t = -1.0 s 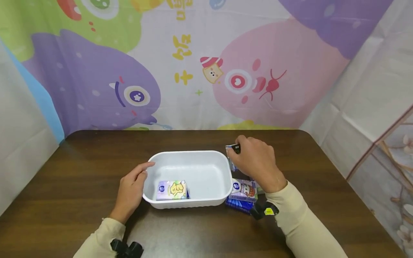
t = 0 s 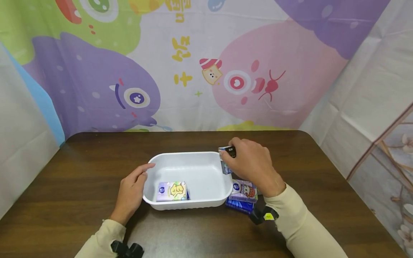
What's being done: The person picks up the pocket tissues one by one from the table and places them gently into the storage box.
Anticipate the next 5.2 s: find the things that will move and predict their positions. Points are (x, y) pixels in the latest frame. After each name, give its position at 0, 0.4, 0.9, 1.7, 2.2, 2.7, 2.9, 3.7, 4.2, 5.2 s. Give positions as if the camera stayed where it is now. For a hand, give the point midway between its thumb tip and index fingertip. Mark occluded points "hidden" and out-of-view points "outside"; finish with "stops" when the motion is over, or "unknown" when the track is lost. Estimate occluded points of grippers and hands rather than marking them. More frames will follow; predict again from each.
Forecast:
black and blue-green patterned tissue pack: (226, 160) (224, 162) (220, 165) (214, 172) (209, 178) (205, 179) (203, 182) (198, 187) (196, 188) (196, 190)
right hand: (224, 150) (221, 152) (216, 154) (208, 160) (203, 167) (199, 173) (197, 176) (193, 179) (191, 181) (190, 183)

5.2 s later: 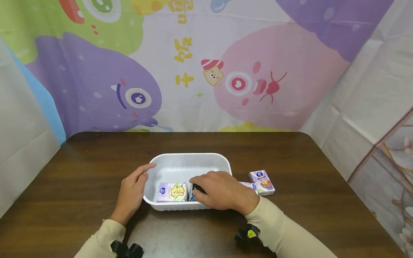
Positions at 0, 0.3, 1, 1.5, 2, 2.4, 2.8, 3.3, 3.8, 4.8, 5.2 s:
right hand: (191, 184) (192, 188) (192, 180) (199, 174) (204, 173) (207, 170) (209, 168) (216, 167) (220, 162) (234, 165) (240, 164)

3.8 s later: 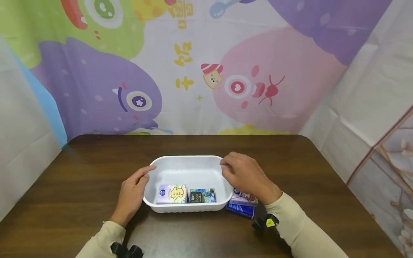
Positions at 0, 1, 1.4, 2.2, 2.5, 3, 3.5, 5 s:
lilac tissue pack with orange cartoon character: (260, 183) (260, 183) (260, 183) (260, 183) (260, 183) (257, 186) (255, 183) (248, 177)
right hand: (220, 164) (233, 167) (240, 166) (249, 170) (249, 170) (249, 171) (247, 171) (244, 169)

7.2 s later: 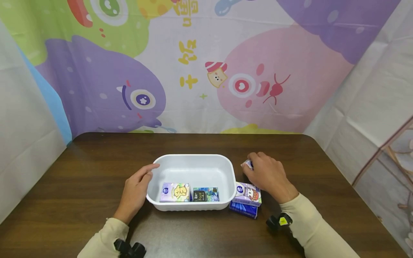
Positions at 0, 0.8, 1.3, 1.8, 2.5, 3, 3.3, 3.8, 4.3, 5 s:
lilac tissue pack with orange cartoon character: (248, 167) (246, 164) (244, 166) (242, 166) (240, 165) (239, 165) (238, 164) (236, 163) (233, 161) (228, 164)
right hand: (243, 161) (240, 158) (238, 157) (237, 157) (234, 158) (233, 158) (231, 158) (229, 159) (227, 159) (222, 162)

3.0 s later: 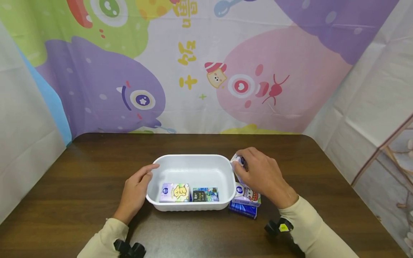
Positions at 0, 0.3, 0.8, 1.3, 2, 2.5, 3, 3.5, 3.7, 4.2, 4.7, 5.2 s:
lilac tissue pack with orange cartoon character: (238, 165) (238, 164) (236, 163) (232, 161) (227, 164) (223, 169) (219, 174) (218, 176) (216, 178) (214, 184) (211, 188) (208, 191)
right hand: (232, 158) (231, 158) (229, 159) (226, 159) (222, 162) (217, 166) (214, 170) (212, 174) (211, 175) (208, 181) (205, 185) (202, 190)

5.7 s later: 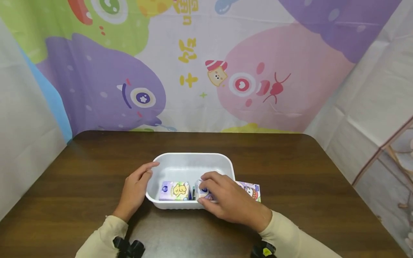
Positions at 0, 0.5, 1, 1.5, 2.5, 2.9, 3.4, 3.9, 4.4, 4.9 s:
right hand: (199, 191) (197, 195) (198, 195) (205, 187) (218, 188) (224, 190) (227, 186) (235, 189) stops

